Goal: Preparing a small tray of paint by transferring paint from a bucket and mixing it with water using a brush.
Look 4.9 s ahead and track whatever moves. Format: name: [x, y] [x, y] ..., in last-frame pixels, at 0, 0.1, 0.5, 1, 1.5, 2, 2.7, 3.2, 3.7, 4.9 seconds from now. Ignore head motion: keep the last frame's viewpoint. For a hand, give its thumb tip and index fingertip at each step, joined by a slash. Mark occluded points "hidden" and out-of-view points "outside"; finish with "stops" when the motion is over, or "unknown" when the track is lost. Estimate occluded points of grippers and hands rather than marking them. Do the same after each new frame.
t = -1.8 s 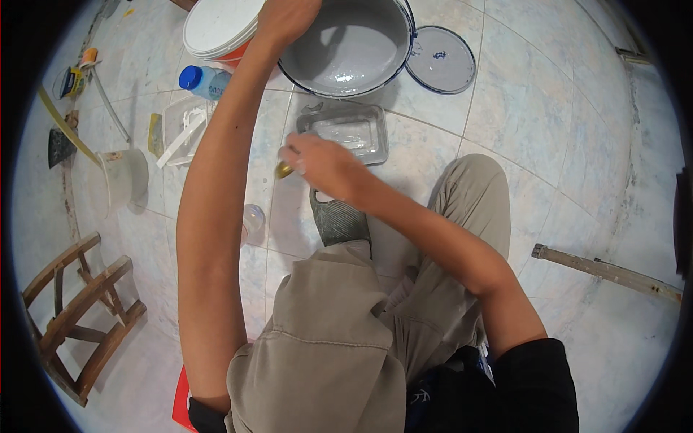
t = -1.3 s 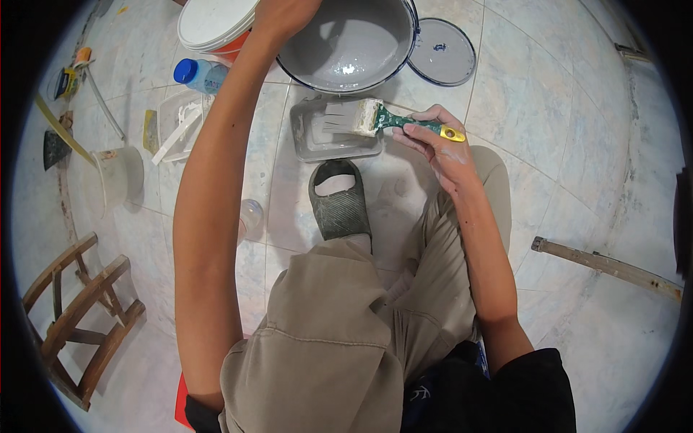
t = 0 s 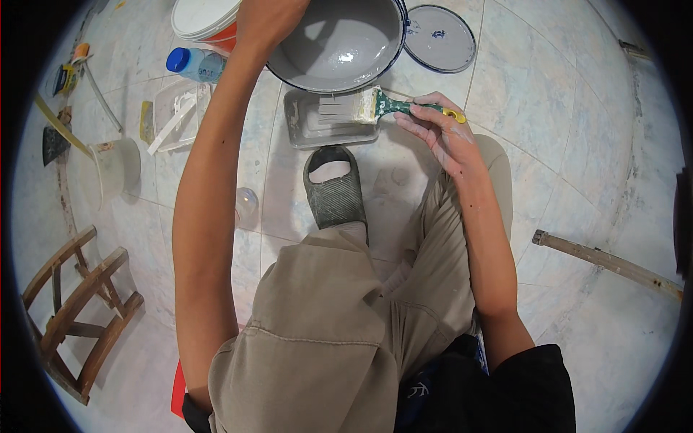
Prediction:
green-handled paintbrush: [386, 106] [386, 107] [379, 114] [371, 129] [378, 124] [382, 117] [389, 127] [388, 127] [387, 125] [387, 131]
blue-rimmed bucket of grey paint: [337, 36] [336, 36] [339, 39] [342, 42] [342, 48] [341, 56] [343, 62] [343, 67] [345, 66] [346, 73]
clear plastic tray with grey paint: [331, 117] [331, 117] [331, 117] [335, 129] [336, 134] stops
left hand: outside outside outside outside outside outside outside [329, 1]/outside [326, 1]/[290, 3] [328, 20]/[291, 24]
right hand: [415, 107]/[414, 103] [414, 108]/[414, 104] [402, 111]/[401, 106] [383, 124]/[383, 120] [406, 116]/[402, 115] [413, 113]/[407, 109] [425, 130]/[414, 129] [421, 129]/[409, 127] [418, 131]/[410, 122] [417, 133]/[408, 126]

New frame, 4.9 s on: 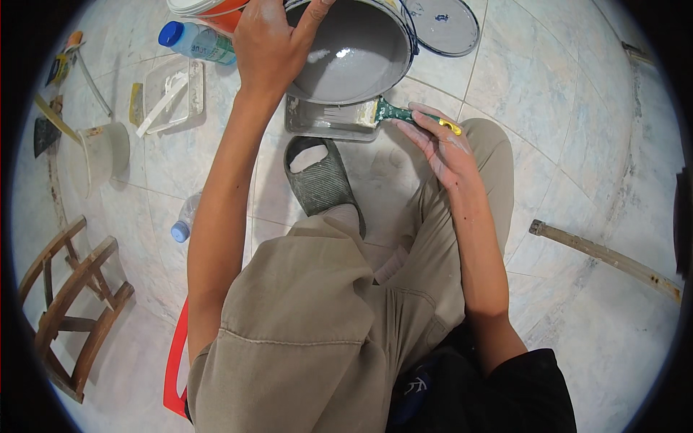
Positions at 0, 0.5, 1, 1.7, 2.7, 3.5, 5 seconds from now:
green-handled paintbrush: [386, 111] [386, 112] [385, 113] [389, 107] [394, 99] stops
right hand: [418, 114]/[408, 107] [418, 113]/[408, 107] [416, 114]/[407, 108] [415, 111]/[412, 102] [405, 102]/[400, 92] [404, 99]/[403, 92] [407, 99]/[405, 96]

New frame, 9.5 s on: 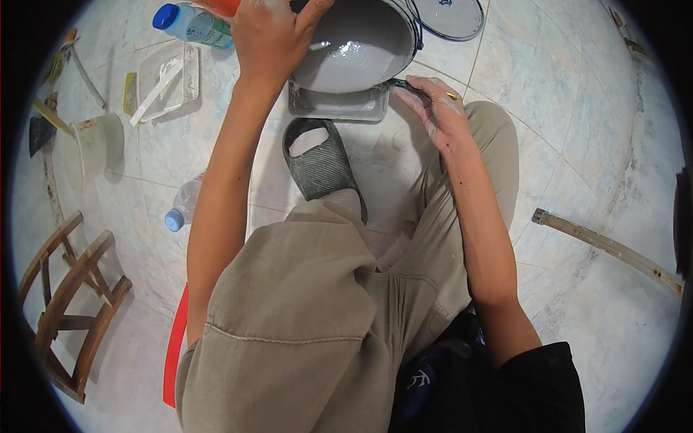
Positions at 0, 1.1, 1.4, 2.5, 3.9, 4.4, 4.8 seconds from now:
green-handled paintbrush: [398, 83] [400, 80] [400, 80] [400, 81] [400, 80] [387, 84] [378, 88]
right hand: [415, 79]/[410, 80] [417, 78]/[415, 79] [417, 78]/[414, 80] [416, 78]/[414, 80] [417, 77]/[415, 80] [419, 68]/[423, 86] [411, 71]/[418, 89]

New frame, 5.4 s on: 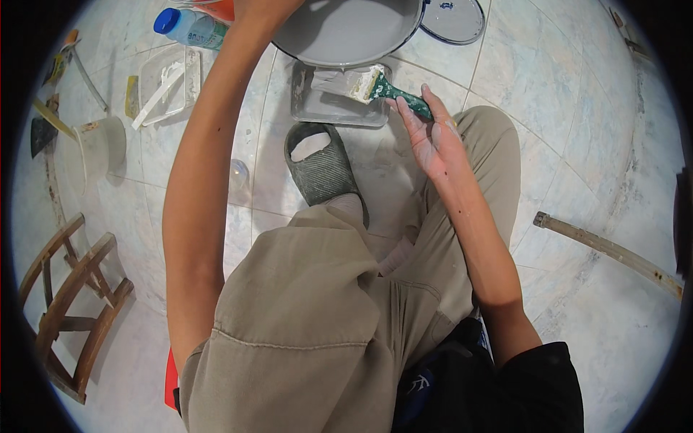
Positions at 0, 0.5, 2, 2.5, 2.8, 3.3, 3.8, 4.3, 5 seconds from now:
green-handled paintbrush: [379, 88] [389, 79] [379, 43] [389, 39] [413, 66] [413, 44] [412, 30] [406, 64] [362, 88]
blue-rimmed bucket of grey paint: [346, 21] [352, 6] outside outside stops
right hand: [425, 88]/[419, 95] [432, 89]/[424, 91] [428, 53]/[422, 60] [452, 49]/[440, 54] [471, 72]/[467, 81] [462, 45]/[452, 50] [464, 30]/[455, 33] [461, 55]/[468, 73] [385, 91]/[392, 85]

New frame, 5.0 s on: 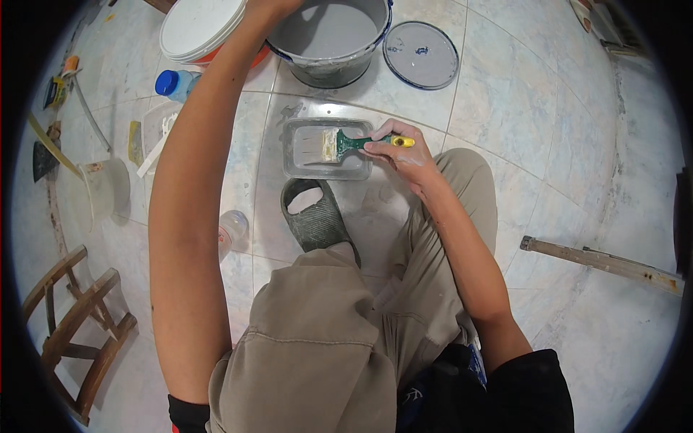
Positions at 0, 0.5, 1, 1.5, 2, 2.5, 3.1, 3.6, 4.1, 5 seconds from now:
green-handled paintbrush: [346, 144] [355, 136] [351, 103] [358, 93] [381, 100] [387, 83] [398, 76] [378, 130] [369, 106] [346, 84]
right hand: [368, 146]/[374, 139] [389, 118]/[406, 135] [400, 85]/[399, 105] [408, 81]/[399, 91] [432, 85]/[418, 87] [432, 66]/[423, 69] [447, 58]/[435, 62] [415, 102]/[413, 110] [413, 87]/[403, 89] [386, 57]/[380, 61]

